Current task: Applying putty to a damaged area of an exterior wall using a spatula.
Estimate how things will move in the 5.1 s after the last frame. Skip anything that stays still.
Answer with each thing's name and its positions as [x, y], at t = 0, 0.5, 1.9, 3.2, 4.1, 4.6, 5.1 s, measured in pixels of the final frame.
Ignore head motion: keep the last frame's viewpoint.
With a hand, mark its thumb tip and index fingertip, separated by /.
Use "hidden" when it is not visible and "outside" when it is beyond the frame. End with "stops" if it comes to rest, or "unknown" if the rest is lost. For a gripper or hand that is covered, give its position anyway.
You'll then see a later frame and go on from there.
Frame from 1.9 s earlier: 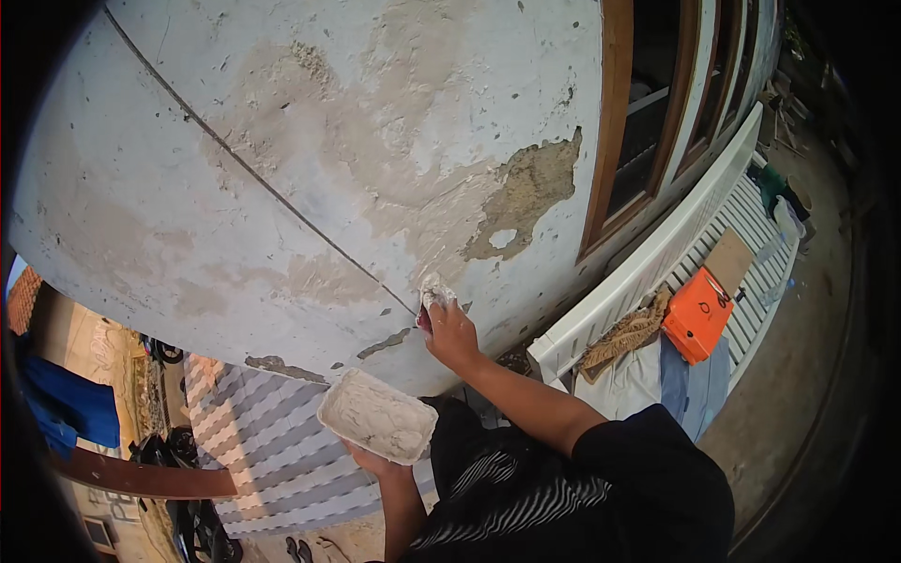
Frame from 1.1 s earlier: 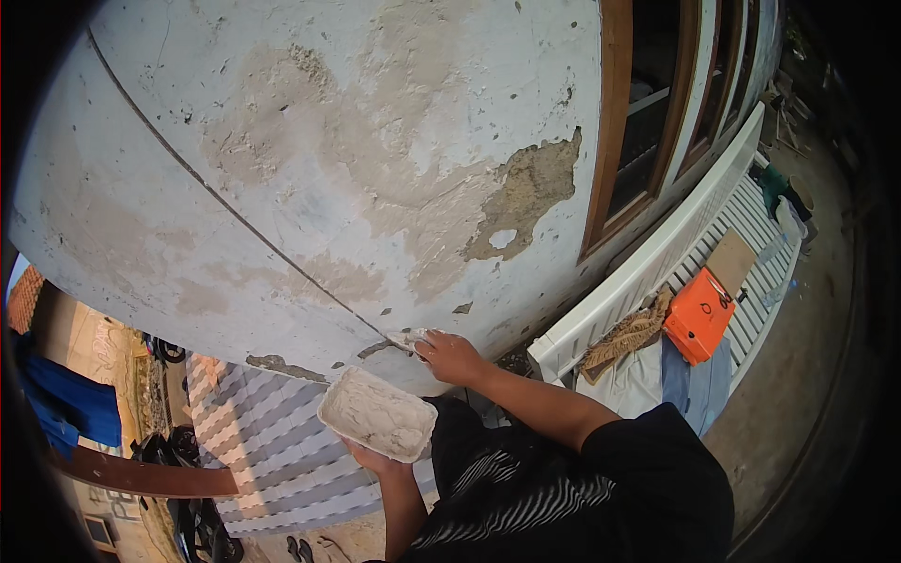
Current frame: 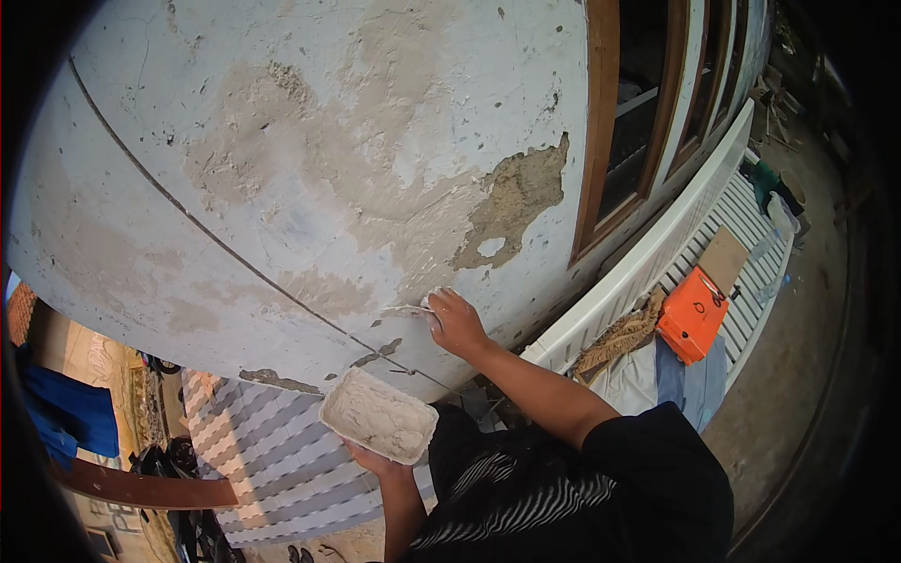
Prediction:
red putty spatula: [412, 311] [469, 286] [512, 256] [439, 322] [427, 330] [491, 284] [479, 274]
right hand: [431, 315]/[432, 304] [481, 294]/[485, 278] [517, 266]/[526, 251] [451, 351]/[438, 335] [446, 339]/[436, 329] [499, 295]/[495, 284] [486, 282]/[484, 273]

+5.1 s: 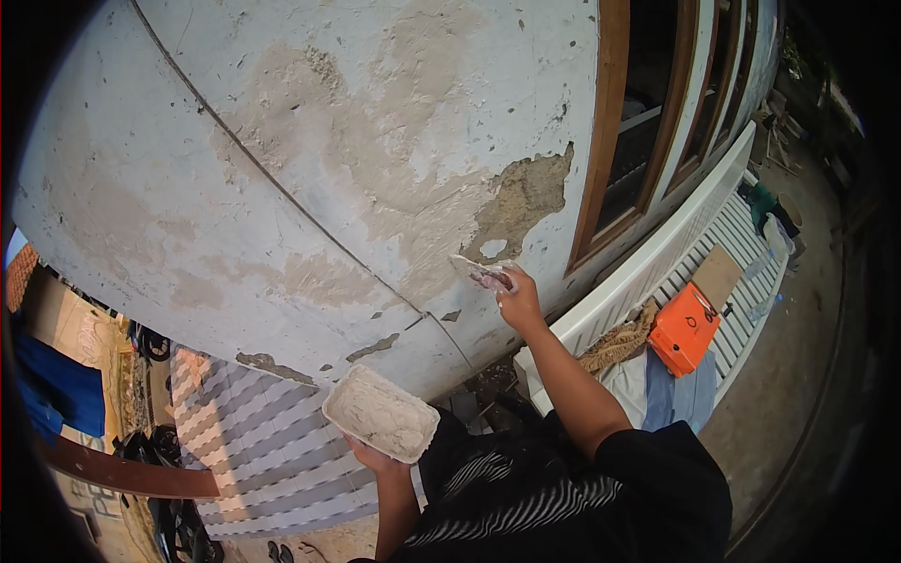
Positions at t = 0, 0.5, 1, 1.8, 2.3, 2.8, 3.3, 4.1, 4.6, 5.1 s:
plastic tub of putty: [381, 414] [386, 408] [401, 384] [391, 357] [389, 354] [413, 361] [417, 365] [429, 365] [436, 377] [422, 392]
red putty spatula: [483, 274] [491, 264] [483, 314] [464, 332] [459, 340] [450, 314] [442, 301] [451, 306] [409, 326] hidden
left hand: [339, 426]/[352, 391] [344, 419]/[358, 385] [351, 396]/[368, 360] [333, 393]/[349, 342] [341, 397]/[352, 341] [356, 380]/[381, 337] [359, 373]/[385, 331] [371, 362]/[403, 329] [386, 353]/[423, 331] [379, 351]/[416, 333]
right hand: [489, 283]/[487, 274] [498, 270]/[500, 263] [496, 304]/[499, 290] [469, 330]/[479, 297] [461, 325]/[468, 303] [450, 305]/[453, 277] [437, 296]/[444, 266] [454, 301]/[442, 269] [431, 326]/[400, 312] [402, 364]/[387, 371]

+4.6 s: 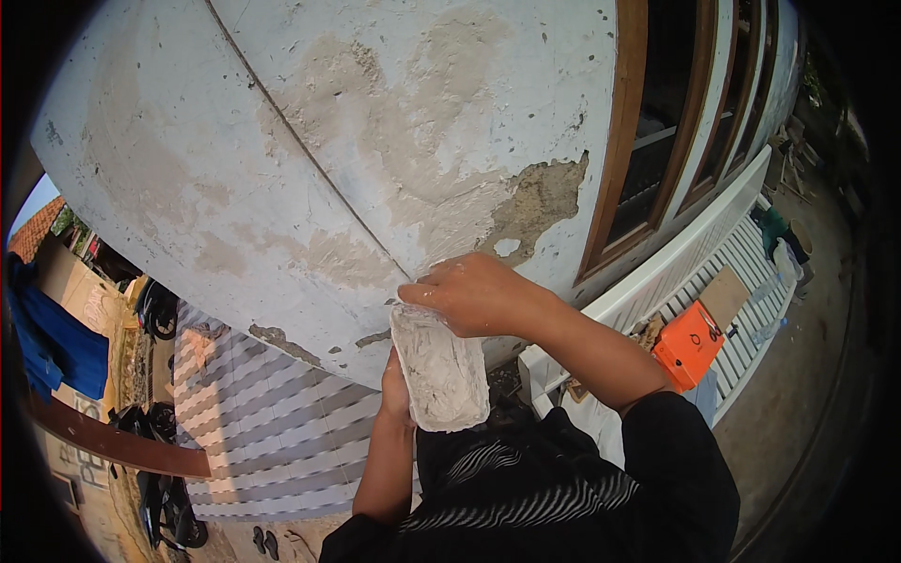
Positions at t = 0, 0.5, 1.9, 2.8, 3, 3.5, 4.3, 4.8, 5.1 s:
plastic tub of putty: [441, 363] [425, 378] [414, 354] [383, 394] stops
red putty spatula: [420, 308] hidden [495, 301] [478, 273] [464, 292] [482, 269] [470, 272] [504, 250] [445, 294]
left hand: [394, 336]/[431, 319] [388, 335]/[424, 321] [361, 347]/[393, 319] [338, 390]/[359, 365] stops
right hand: [439, 311]/[412, 294] [410, 343]/[395, 349] [507, 290]/[496, 281] [462, 305]/[466, 283] [463, 323]/[461, 304] [477, 298]/[476, 281] [460, 300]/[463, 282] [496, 279]/[498, 256] [446, 327]/[440, 303]

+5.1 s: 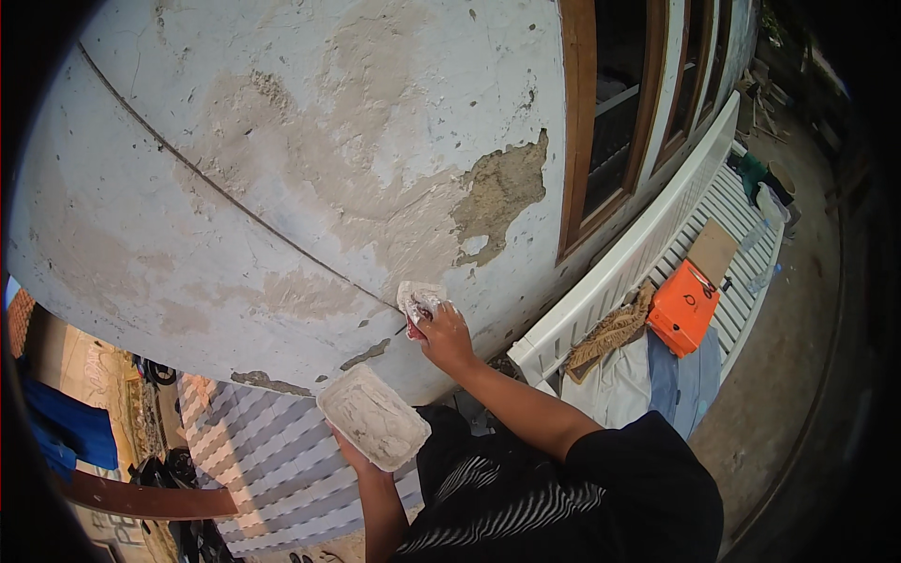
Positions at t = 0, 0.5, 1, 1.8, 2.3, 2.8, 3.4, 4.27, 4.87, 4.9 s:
plastic tub of putty: [373, 417] [370, 419] [375, 414] [383, 407] [386, 394] [391, 392] [394, 386] [386, 402] [378, 411] [378, 412]
red putty spatula: [420, 304] [439, 264] [465, 272] [465, 256] [427, 271] [452, 253] [479, 233] [448, 254] [446, 285] [449, 278]
right hand: [428, 337]/[417, 315] [437, 294]/[433, 272] [467, 298]/[463, 283] [466, 286]/[464, 265] [434, 307]/[432, 289] [460, 253]/[460, 250] [485, 251]/[482, 239] [451, 292]/[439, 273] [463, 298]/[458, 286] [462, 287]/[459, 276]

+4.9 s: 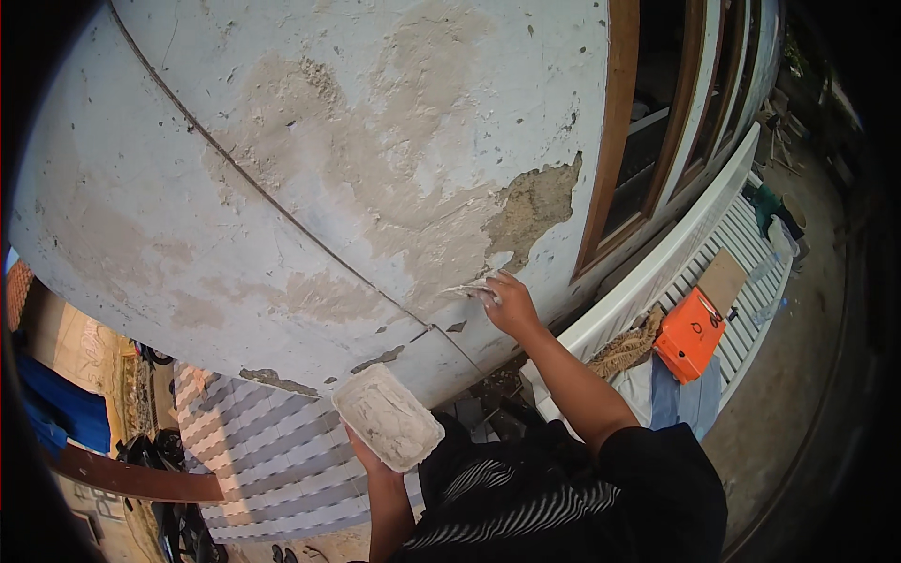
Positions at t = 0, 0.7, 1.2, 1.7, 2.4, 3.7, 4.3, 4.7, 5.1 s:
plastic tub of putty: [387, 418] [380, 428] [391, 417] [395, 418] [402, 414] [442, 409] [470, 395] [454, 391] [430, 397]
red putty spatula: [470, 290] [501, 270] [507, 268] [481, 271] [501, 235] [580, 306] [574, 334] [560, 330] [502, 370]
left hand: [343, 416]/[362, 389] [337, 428]/[354, 399] [347, 416]/[365, 389] [350, 416]/[370, 388] [352, 412]/[378, 381] [400, 418]/[420, 383] [424, 403]/[449, 364] [406, 397]/[430, 359] [380, 414]/[400, 372]
right hand: [482, 300]/[480, 288] [509, 280]/[513, 263] [513, 266]/[513, 266] [477, 270]/[477, 266] [510, 230]/[509, 227] [597, 305]/[590, 292] [587, 326]/[574, 312] [573, 318]/[561, 305] [519, 360]/[510, 336]

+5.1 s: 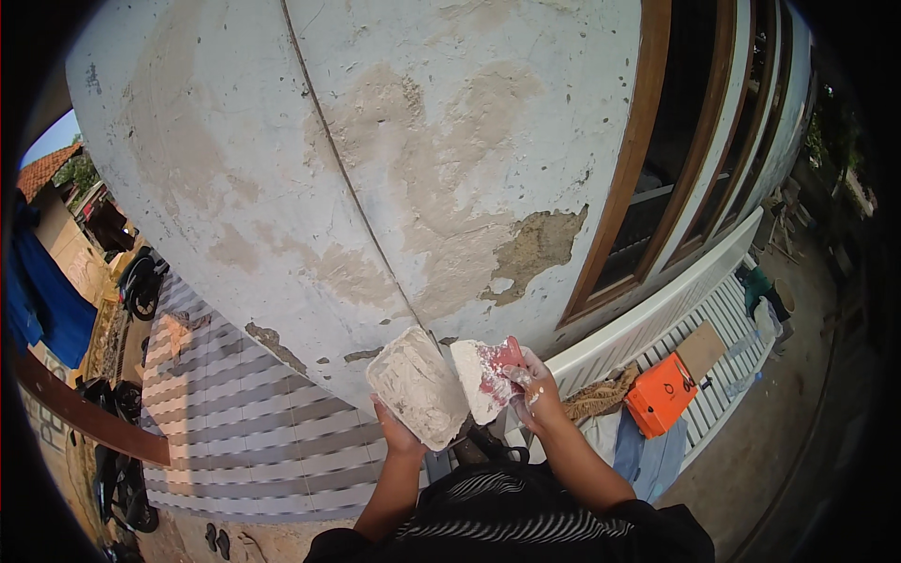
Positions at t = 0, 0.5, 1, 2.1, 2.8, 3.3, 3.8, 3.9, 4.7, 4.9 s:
plastic tub of putty: [418, 388] [375, 415] hidden [345, 464] [353, 467] [360, 470] [383, 471] [379, 483] [378, 476] [373, 474]
red putty spatula: [489, 376] [444, 424] [409, 450] [422, 461] [432, 473] [425, 473] [428, 481] [430, 482] [410, 461] [407, 462]
left hand: [370, 392]/[396, 361] [329, 432]/[354, 389] unknown
right hand: [506, 368]/[501, 348] [461, 412]/[458, 393] [426, 437]/[423, 418] [434, 445]/[436, 414] [446, 460]/[446, 427] [436, 462]/[432, 423] [436, 482]/[428, 456] [436, 477]/[426, 447] [427, 466]/[410, 439] [432, 463]/[417, 433]

